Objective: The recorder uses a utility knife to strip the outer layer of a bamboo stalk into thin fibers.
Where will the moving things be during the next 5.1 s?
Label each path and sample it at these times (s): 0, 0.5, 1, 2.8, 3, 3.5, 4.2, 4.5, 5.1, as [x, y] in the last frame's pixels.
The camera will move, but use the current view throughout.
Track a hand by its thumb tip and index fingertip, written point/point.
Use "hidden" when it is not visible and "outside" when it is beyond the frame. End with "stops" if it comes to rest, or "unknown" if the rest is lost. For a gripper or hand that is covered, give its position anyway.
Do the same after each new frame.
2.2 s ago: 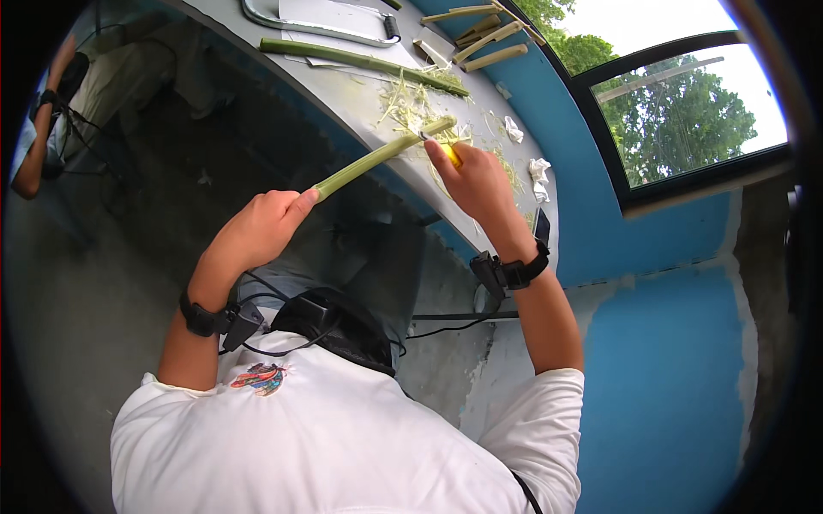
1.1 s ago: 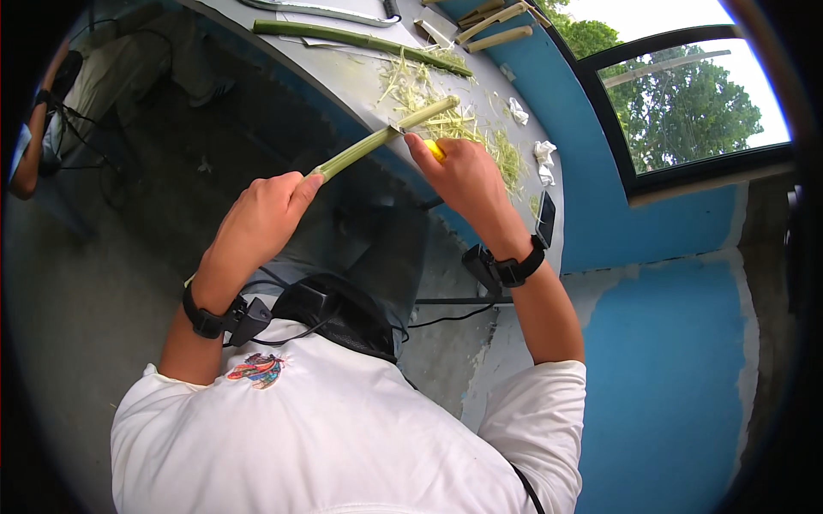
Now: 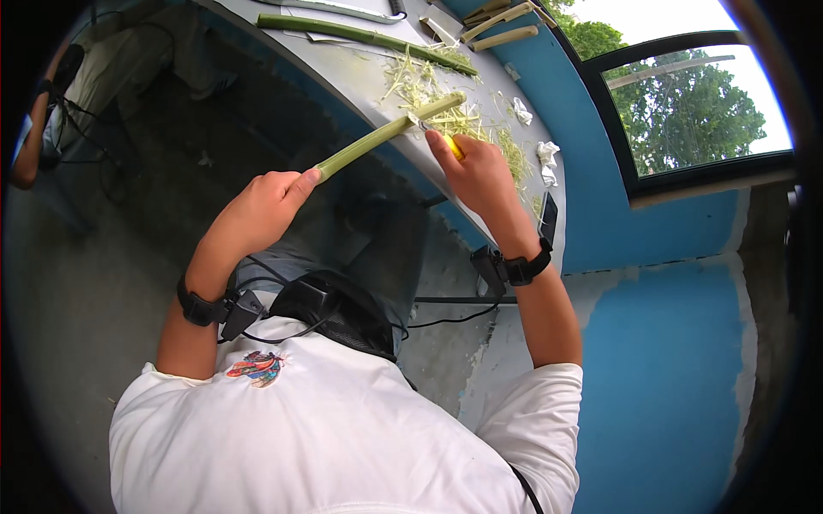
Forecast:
pale green bamboo stalk: [331, 166] [328, 170] [332, 167] [352, 166] [361, 179] [393, 169] [471, 184] [472, 185] [464, 185]
yellow utility knife: [450, 144] [461, 134] [481, 124] [516, 171] [519, 207] [516, 203] [521, 206] [515, 203] [544, 204]
left hand: [316, 174]/[290, 207] [315, 171]/[293, 213] [316, 169]/[291, 210] [343, 191]/[303, 205] [350, 199]/[311, 212] [388, 185]/[373, 169] [476, 194]/[469, 178] [468, 196]/[475, 174] [463, 194]/[463, 173]
right hand: [430, 138]/[455, 169] [442, 128]/[470, 154] [463, 119]/[490, 142] [507, 161]/[507, 192] [512, 197]/[513, 219] [511, 193]/[509, 216] [516, 197]/[515, 220] [509, 197]/[510, 214] [537, 197]/[543, 214]

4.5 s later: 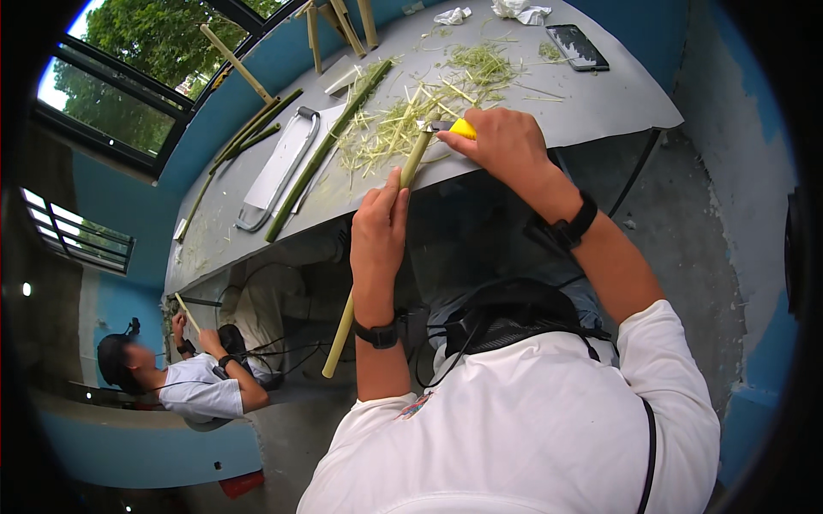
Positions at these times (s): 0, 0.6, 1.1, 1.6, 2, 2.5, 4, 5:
pale green bamboo stalk: [404, 182] [397, 192] [351, 306] [353, 299] [339, 316] [391, 192] [371, 212] [368, 197]
yellow utility knife: [462, 128] [483, 87] [401, 128] [406, 115] [415, 66] [473, 77] [421, 158] [409, 165]
left hand: [408, 194]/[398, 173] [398, 201]/[392, 185] [380, 214]/[379, 196] [381, 216]/[380, 199] [383, 214]/[381, 198] [390, 209]/[385, 192] [374, 203]/[369, 214] [363, 208]/[379, 237]
right hand: [444, 139]/[477, 135] [466, 99]/[502, 89] [398, 150]/[417, 132] [403, 130]/[420, 123] [402, 89]/[415, 93] [458, 62]/[454, 80] [413, 170]/[442, 155] [395, 182]/[437, 164]

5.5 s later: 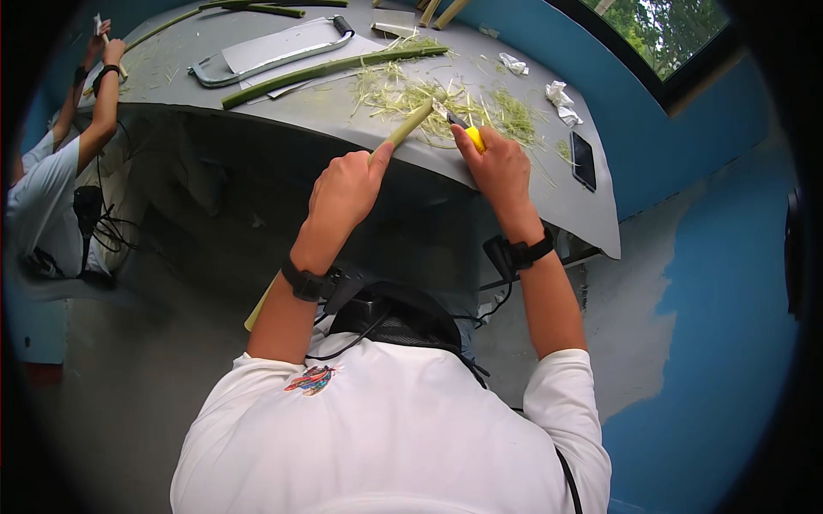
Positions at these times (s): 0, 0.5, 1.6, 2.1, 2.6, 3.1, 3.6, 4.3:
pale green bamboo stalk: [395, 139] [403, 136] [399, 147] [398, 159] [405, 151] [396, 154] stops
yellow utility knife: [473, 136] [474, 136] [478, 141] [488, 133] [478, 138] [485, 130] [454, 108] [482, 99]
left hand: [388, 143]/[364, 180] [397, 142]/[369, 181] [393, 151]/[360, 182] [395, 166]/[358, 199] [404, 156]/[363, 187] [390, 157]/[358, 194] [384, 154]/[355, 189] [381, 160]/[351, 200]
right hand: [454, 133]/[482, 153] [454, 135]/[479, 152] [460, 140]/[484, 159] [472, 126]/[492, 148] [459, 135]/[485, 155] [464, 128]/[488, 144] [439, 115]/[454, 112] [466, 101]/[480, 114]

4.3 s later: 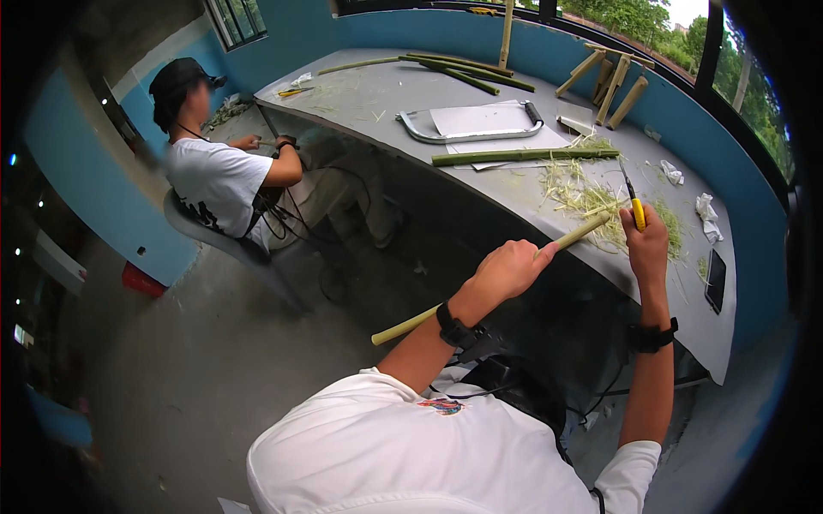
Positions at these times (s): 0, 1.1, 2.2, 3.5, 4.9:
pale green bamboo stalk: [562, 243] [583, 248] [550, 229] [535, 238] [536, 241]
yellow utility knife: [637, 209] [638, 230] [590, 244] [593, 219] [576, 249]
left hand: [555, 247]/[524, 273] [579, 253]/[561, 266] [545, 238]/[531, 256] [530, 248]/[516, 265] [538, 248]/[521, 265]
right hand: [625, 209]/[634, 222] [624, 230]/[632, 227] [573, 240]/[600, 257] [573, 213]/[601, 236] [556, 246]/[588, 264]

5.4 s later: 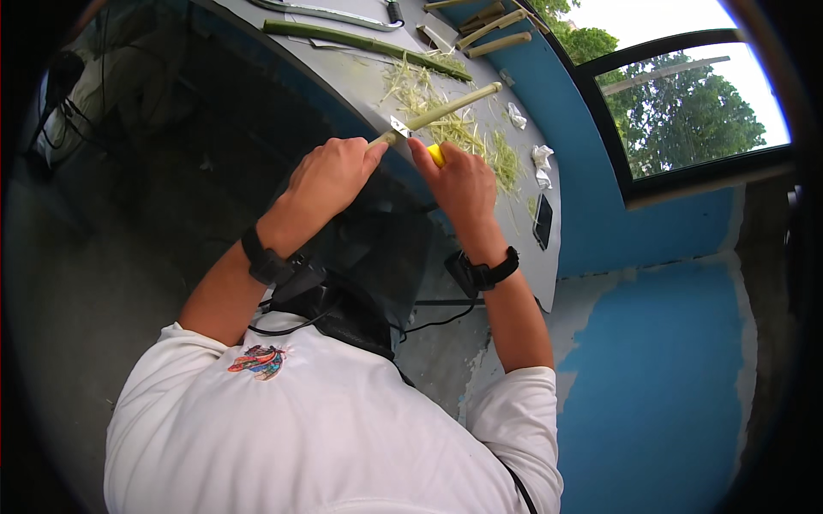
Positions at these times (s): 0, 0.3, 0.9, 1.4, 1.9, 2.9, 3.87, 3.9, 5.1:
pale green bamboo stalk: [386, 139] [384, 146] [389, 136] [386, 133] [383, 138] [410, 135] [404, 145] [404, 146] [397, 132]
yellow utility knife: [435, 153] [504, 138] [438, 157] [452, 140] [493, 159] [470, 171] [464, 160] [457, 163] [440, 142]
left hand: [384, 146]/[354, 166] [378, 153]/[349, 172] [386, 144]/[359, 165] [379, 141]/[348, 168] [376, 146]/[343, 167] [403, 140]/[373, 167] [396, 149]/[371, 181] [396, 148]/[372, 181] [391, 133]/[367, 169]
right hand: [412, 145]/[446, 171] [490, 124]/[509, 154] [418, 151]/[445, 175] [435, 133]/[457, 155] [487, 147]/[481, 177] [456, 165]/[466, 187] [457, 150]/[469, 178] [440, 160]/[458, 184] [421, 138]/[445, 158]

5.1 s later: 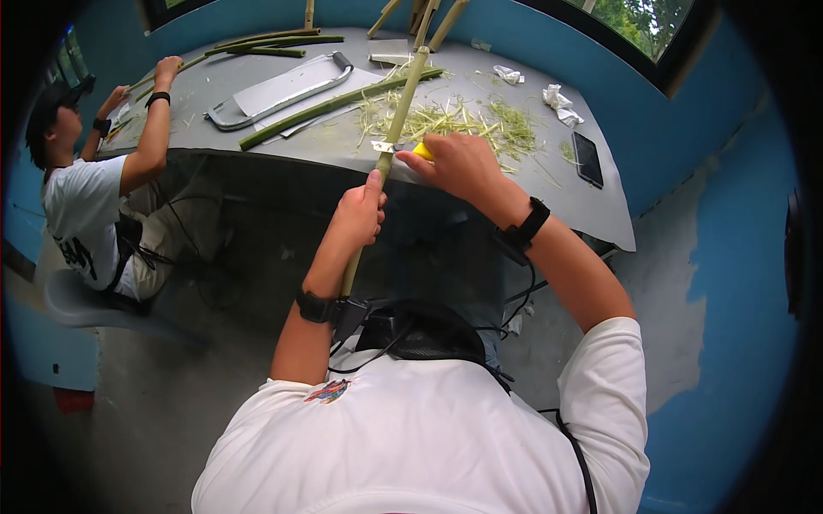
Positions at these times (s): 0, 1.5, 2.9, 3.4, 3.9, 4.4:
pale green bamboo stalk: [383, 166] [382, 166] [383, 162] [382, 161] [400, 185] [399, 180]
yellow utility knife: [422, 152] [422, 145] [416, 152] [427, 136] [447, 91] [445, 153]
left hand: [378, 169]/[379, 207] [381, 179]/[388, 199] [381, 170]/[391, 187] [380, 169]/[388, 190] [399, 191]/[406, 213] [397, 185]/[405, 209]
right hand: [400, 159]/[438, 161] [405, 151]/[440, 151] [396, 158]/[428, 165] [409, 145]/[442, 150] [427, 95]/[462, 103] [421, 161]/[462, 166]

